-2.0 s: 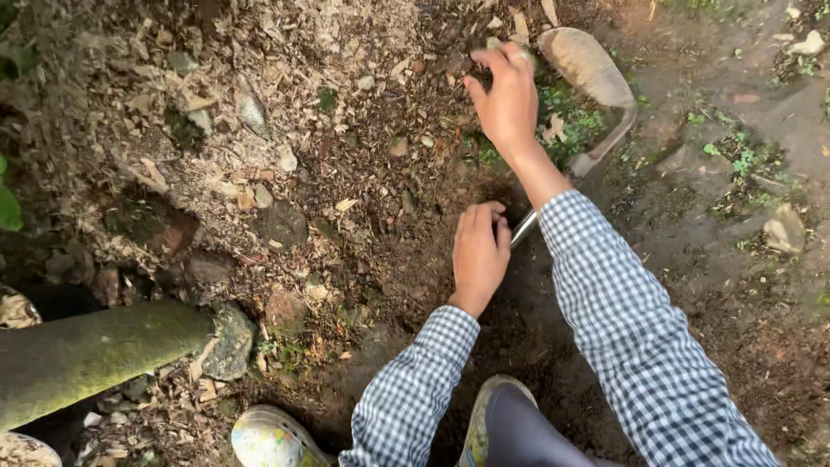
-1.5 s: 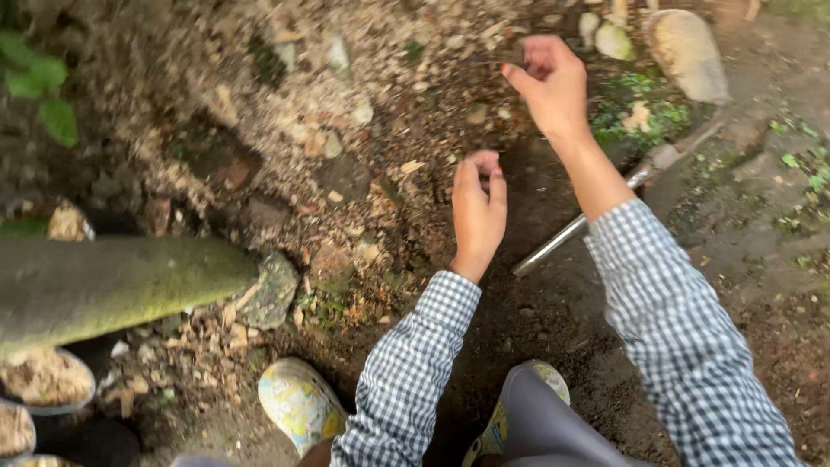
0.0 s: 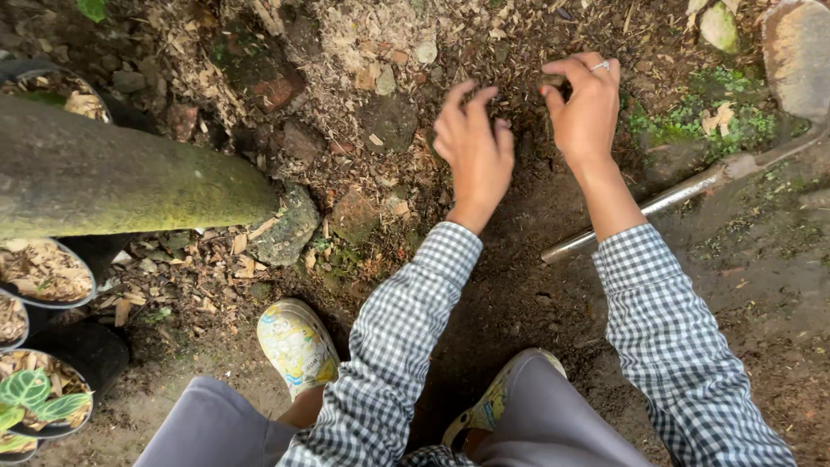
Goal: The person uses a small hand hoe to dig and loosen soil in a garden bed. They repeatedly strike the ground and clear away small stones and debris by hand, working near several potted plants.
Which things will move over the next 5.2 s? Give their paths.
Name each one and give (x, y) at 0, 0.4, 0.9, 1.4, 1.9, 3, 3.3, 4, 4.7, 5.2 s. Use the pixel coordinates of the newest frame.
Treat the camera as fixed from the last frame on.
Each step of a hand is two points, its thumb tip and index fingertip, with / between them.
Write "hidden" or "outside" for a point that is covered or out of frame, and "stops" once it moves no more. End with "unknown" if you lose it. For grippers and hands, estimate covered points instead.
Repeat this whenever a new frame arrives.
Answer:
small hand hoe with metal handle: (733, 169) (733, 169) (733, 169) (733, 169) (703, 182) (645, 200) (640, 221) (693, 178) (697, 191) (721, 183)
small dark stone: (554, 83) (463, 119) hidden hidden hidden hidden hidden hidden hidden hidden
left hand: (498, 124)/(486, 92) (471, 144)/(446, 101) (326, 107)/(305, 92) (322, 111)/(310, 101) (596, 242)/(592, 214) (660, 280)/(659, 261) (667, 289)/(658, 277) (667, 305)/(667, 291) (675, 317)/(671, 303) (677, 307)/(668, 297)
right hand: (547, 90)/(551, 70) (461, 106)/(470, 104) unknown

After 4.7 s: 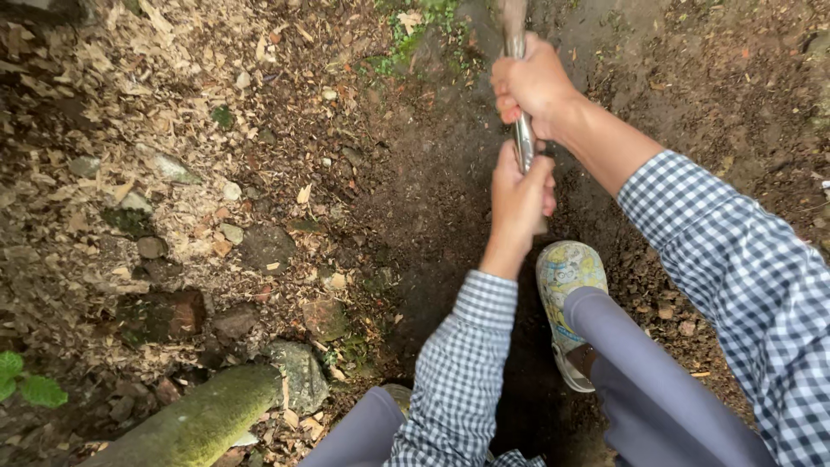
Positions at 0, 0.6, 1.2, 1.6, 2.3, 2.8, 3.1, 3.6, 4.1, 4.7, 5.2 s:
small hand hoe with metal handle: (516, 49) (533, 31) (532, 33) (528, 38) (533, 44) (562, 47) (553, 51) (560, 48) (577, 32) (572, 33) (587, 29)
left hand: (554, 158)/(546, 149) (550, 149)/(543, 147) (549, 157)/(543, 148) (549, 159)/(542, 151) (557, 166)/(550, 156) (575, 171)/(569, 161) (573, 173)/(568, 162) (577, 173)/(572, 160) (572, 160)/(566, 152) (573, 166)/(567, 160) (571, 167)/(564, 159)
right hand: (495, 72)/(504, 59) (508, 53)/(518, 40) (502, 57)/(513, 42) (502, 61)/(511, 43) (505, 65)/(516, 50) (526, 68)/(537, 56) (524, 74)/(536, 59) (527, 68)/(539, 55) (540, 43)/(552, 36) (536, 53)/(547, 42) (536, 49)/(549, 37)

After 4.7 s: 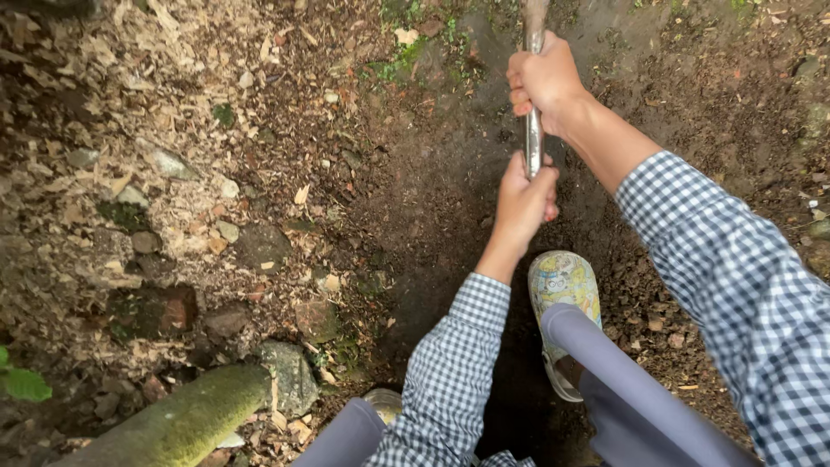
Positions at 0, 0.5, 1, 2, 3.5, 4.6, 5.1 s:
small hand hoe with metal handle: (534, 42) (535, 35) (532, 28) outside outside (612, 9) (600, 8)
left hand: (553, 170)/(548, 165) (551, 172)/(545, 164) (551, 171)/(546, 161) (573, 132)/(564, 137) (611, 177)/(602, 172) (593, 169)/(585, 188) (575, 169)/(591, 190)
right hand: (512, 64)/(522, 53) (512, 60)/(523, 48) (506, 58)/(518, 48) (539, 21)/(536, 42) (611, 17)/(589, 63) (594, 23)/(579, 67) (574, 36)/(565, 75)

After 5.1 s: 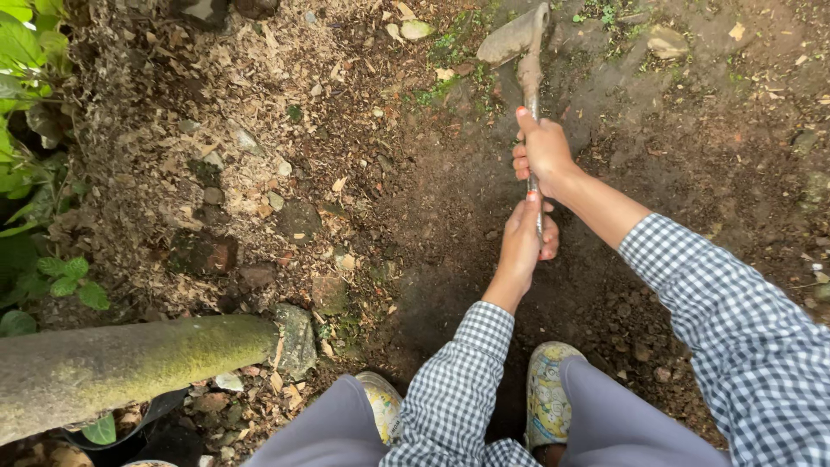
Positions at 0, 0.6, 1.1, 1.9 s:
small hand hoe with metal handle: (530, 91) (556, 79) (547, 89) (546, 72)
left hand: (531, 192)/(551, 210) (541, 193)/(560, 213) (548, 194)/(567, 215) (526, 187)/(539, 203)
right hand: (522, 110)/(523, 135) (544, 100)/(543, 128) (539, 106)/(543, 133) (534, 93)/(529, 120)

